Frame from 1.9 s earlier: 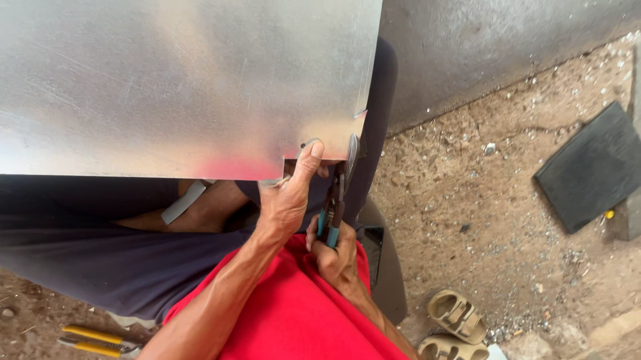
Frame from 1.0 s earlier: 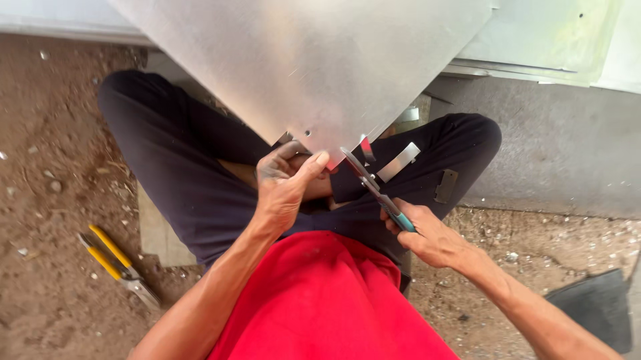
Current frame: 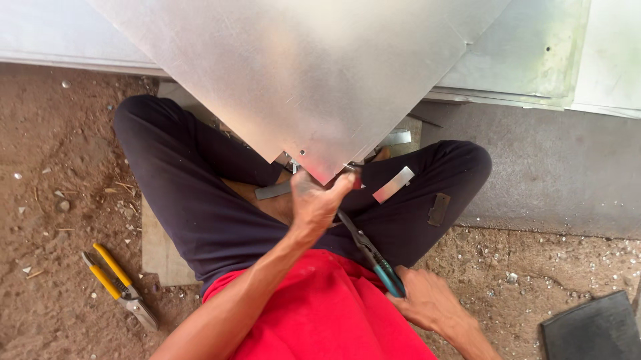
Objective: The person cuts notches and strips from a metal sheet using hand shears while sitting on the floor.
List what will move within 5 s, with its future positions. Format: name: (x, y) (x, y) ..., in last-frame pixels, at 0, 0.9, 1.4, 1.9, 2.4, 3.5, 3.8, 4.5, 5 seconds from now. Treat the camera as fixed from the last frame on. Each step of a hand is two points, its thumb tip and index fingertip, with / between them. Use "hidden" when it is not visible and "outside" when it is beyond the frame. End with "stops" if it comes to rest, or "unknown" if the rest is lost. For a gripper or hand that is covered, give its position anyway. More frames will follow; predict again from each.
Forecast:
large shiny metal sheet: (306, 65) outside outside outside outside stops
large shiny metal sheet: (55, 32) (55, 32) (55, 32) (55, 32) (55, 32) (319, 39) (306, 52) (298, 52) (317, 69)
teal-handled hand shears: (371, 252) (475, 233) stops
small dark metal marking gauge: (439, 209) (439, 209) (439, 209) (439, 209) (439, 209) (431, 224) (499, 192) (446, 190) (466, 243)
left hand: (352, 172)/(346, 160) (369, 140)/(375, 119) (395, 18)/(382, 20) outside (473, 51)/(467, 49) (399, 175)/(453, 135) (370, 180)/(422, 152) (358, 185)/(414, 155) (369, 174)/(430, 158)
right hand: (389, 293)/(405, 292) (377, 172)/(364, 153) (515, 180)/(512, 179) (568, 154)/(559, 157) (580, 149)/(569, 144) (425, 220)/(440, 230) (486, 190)/(492, 185) (454, 193)/(447, 190) (455, 236)/(463, 227)

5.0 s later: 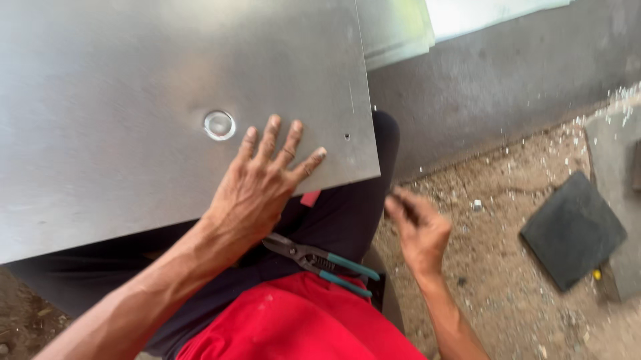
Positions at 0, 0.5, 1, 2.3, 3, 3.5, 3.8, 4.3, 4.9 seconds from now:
large shiny metal sheet: (180, 108) (192, 121) (199, 116) outside outside outside outside (25, 230) (177, 159)
teal-handled hand shears: (319, 262) (319, 262) (319, 262) (330, 273) (142, 322) (187, 289) (258, 259) (336, 236) (321, 224)
small dark metal marking gauge: (403, 205) (304, 214) (399, 180) (366, 202) stops
left hand: (276, 190)/(322, 148) (287, 194)/(329, 148) (297, 195)/(332, 151) (159, 264)/(154, 240) (161, 300)/(165, 286) (131, 304)/(148, 283) (203, 243)/(206, 229) (237, 269)/(230, 254) (296, 178)/(302, 176)
right hand: (388, 206)/(392, 193) (328, 206)/(333, 194) (403, 186)/(400, 168) (380, 269)/(379, 260) (293, 284)/(278, 256) (318, 260)/(312, 254) (324, 295)/(309, 267) (354, 291)/(335, 257) (328, 293)/(309, 250)

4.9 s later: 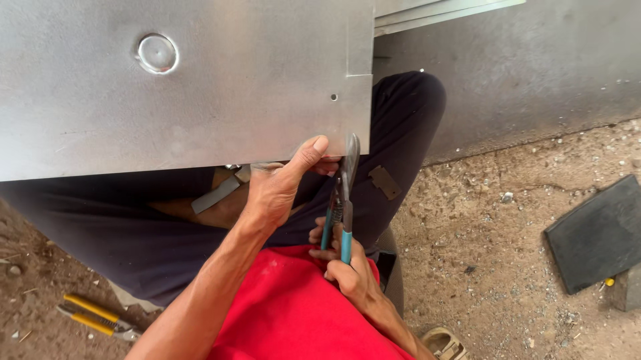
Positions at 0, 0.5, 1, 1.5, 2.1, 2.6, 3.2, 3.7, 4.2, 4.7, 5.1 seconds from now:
large shiny metal sheet: (185, 85) (197, 81) (182, 63) (158, 48) (154, 18) (126, 11) (237, 27) (233, 38) (89, 102) (30, 107) (39, 109)
teal-handled hand shears: (343, 200) (343, 200) (343, 178) (341, 175) (391, 191) (412, 180) (376, 160) (382, 156) (346, 215) (194, 220) (188, 214)
left hand: (319, 144)/(325, 143) (321, 147)/(325, 146) (316, 153)/(320, 151) (314, 157)/(317, 157) (357, 105)/(345, 85) (278, 143)/(275, 132) (385, 99)/(387, 99) (387, 98)/(392, 98) (130, 178)/(135, 170) (83, 238)/(71, 201) (81, 239)/(75, 196)
right hand: (333, 270)/(319, 222) (330, 251)/(323, 240) (327, 229)/(318, 218) (342, 210)/(339, 202) (365, 240)/(358, 231) (375, 224)/(367, 214) (344, 215)/(336, 186) (349, 214)/(338, 201) (370, 251)/(358, 237) (238, 255)/(229, 218) (241, 243)/(244, 232)

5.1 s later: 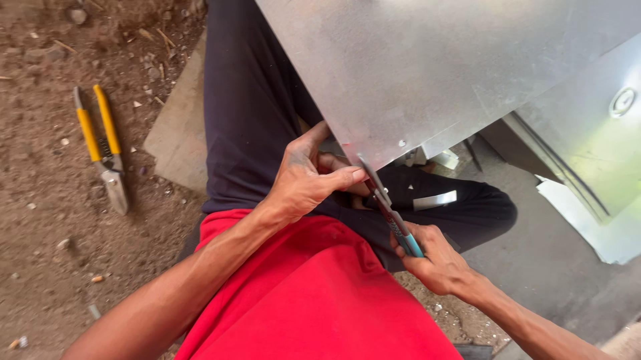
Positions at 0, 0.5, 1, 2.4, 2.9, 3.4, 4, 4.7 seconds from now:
large shiny metal sheet: (416, 60) (413, 53) (422, 80) (484, 102) (495, 119) (503, 126) (494, 123) (493, 108)
teal-handled hand shears: (389, 208) (384, 202) (413, 251) (449, 265) (444, 262) (473, 245) (483, 246) (473, 241)
left hand: (359, 175)/(351, 124) (353, 181)/(357, 142) (363, 176)/(364, 163) (464, 109)/(454, 124) (499, 193)/(490, 195) (504, 194)/(496, 192) (524, 217)/(513, 214) (535, 205)/(521, 203)
right hand: (406, 262)/(401, 251) (401, 251)/(398, 244) (402, 280)/(396, 274) (427, 300)/(422, 294) (434, 302)/(422, 288) (477, 292)/(463, 279) (451, 272)/(445, 249) (452, 267)/(455, 261)

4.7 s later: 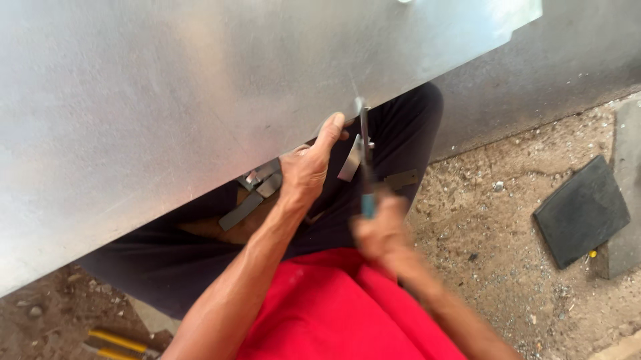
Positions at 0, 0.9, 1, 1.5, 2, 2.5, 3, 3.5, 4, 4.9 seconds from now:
large shiny metal sheet: (205, 95) (201, 83) (182, 90) (36, 164) outside outside (50, 188) (82, 168) (67, 176) (70, 185)
teal-handled hand shears: (367, 172) (388, 166) (382, 162) (288, 199) (177, 232) (182, 214) (255, 203) (284, 173) (342, 224) (341, 237)
left hand: (337, 114)/(341, 116) (223, 190)/(199, 156) (66, 223)/(56, 209) (99, 191)/(136, 182) outside/(22, 263) outside/(11, 258) (183, 170)/(187, 161) (224, 156)/(227, 142) (224, 134)/(237, 133) outside
right hand: (367, 213)/(370, 203) (378, 211)/(377, 205) (373, 217)/(370, 210) (294, 242)/(284, 238) (194, 281)/(189, 264) (201, 241)/(207, 237) (244, 266)/(235, 248) (272, 220)/(278, 218) (370, 249)/(372, 246) (269, 170)/(268, 158)

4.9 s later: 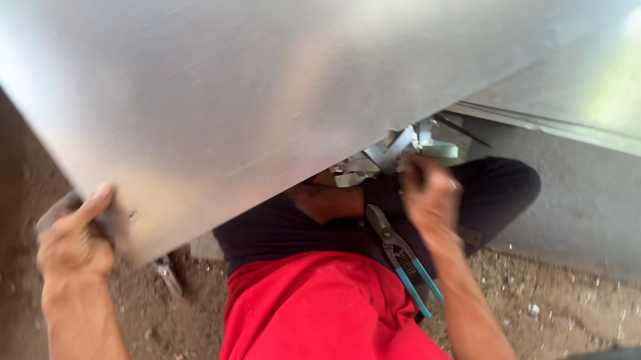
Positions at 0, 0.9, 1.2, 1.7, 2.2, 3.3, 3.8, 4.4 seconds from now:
large shiny metal sheet: (240, 90) (391, 61) (397, 58) (404, 49) (412, 62) (488, 95) (475, 83) (502, 107)
teal-handled hand shears: (399, 255) (399, 255) (399, 255) (399, 255) (399, 255) (399, 255) (406, 257) (462, 266)
small dark metal marking gauge: (471, 238) (502, 169) (524, 156) (536, 166) hidden (552, 278) (517, 249) (517, 249)
left hand: (106, 187)/(98, 183) (422, 177)/(417, 177) (425, 185)/(419, 173) (427, 181)/(426, 177) (434, 200)/(443, 181) (459, 197)/(543, 188) (481, 209)/(471, 209) (533, 210)/(518, 210)
right hand: (409, 168)/(412, 158) (532, 180)/(522, 180) (535, 210)/(525, 200) (564, 177)/(566, 160) (482, 262)/(477, 259) (567, 260)/(564, 254) (436, 315)/(448, 300) (461, 317)/(447, 274)

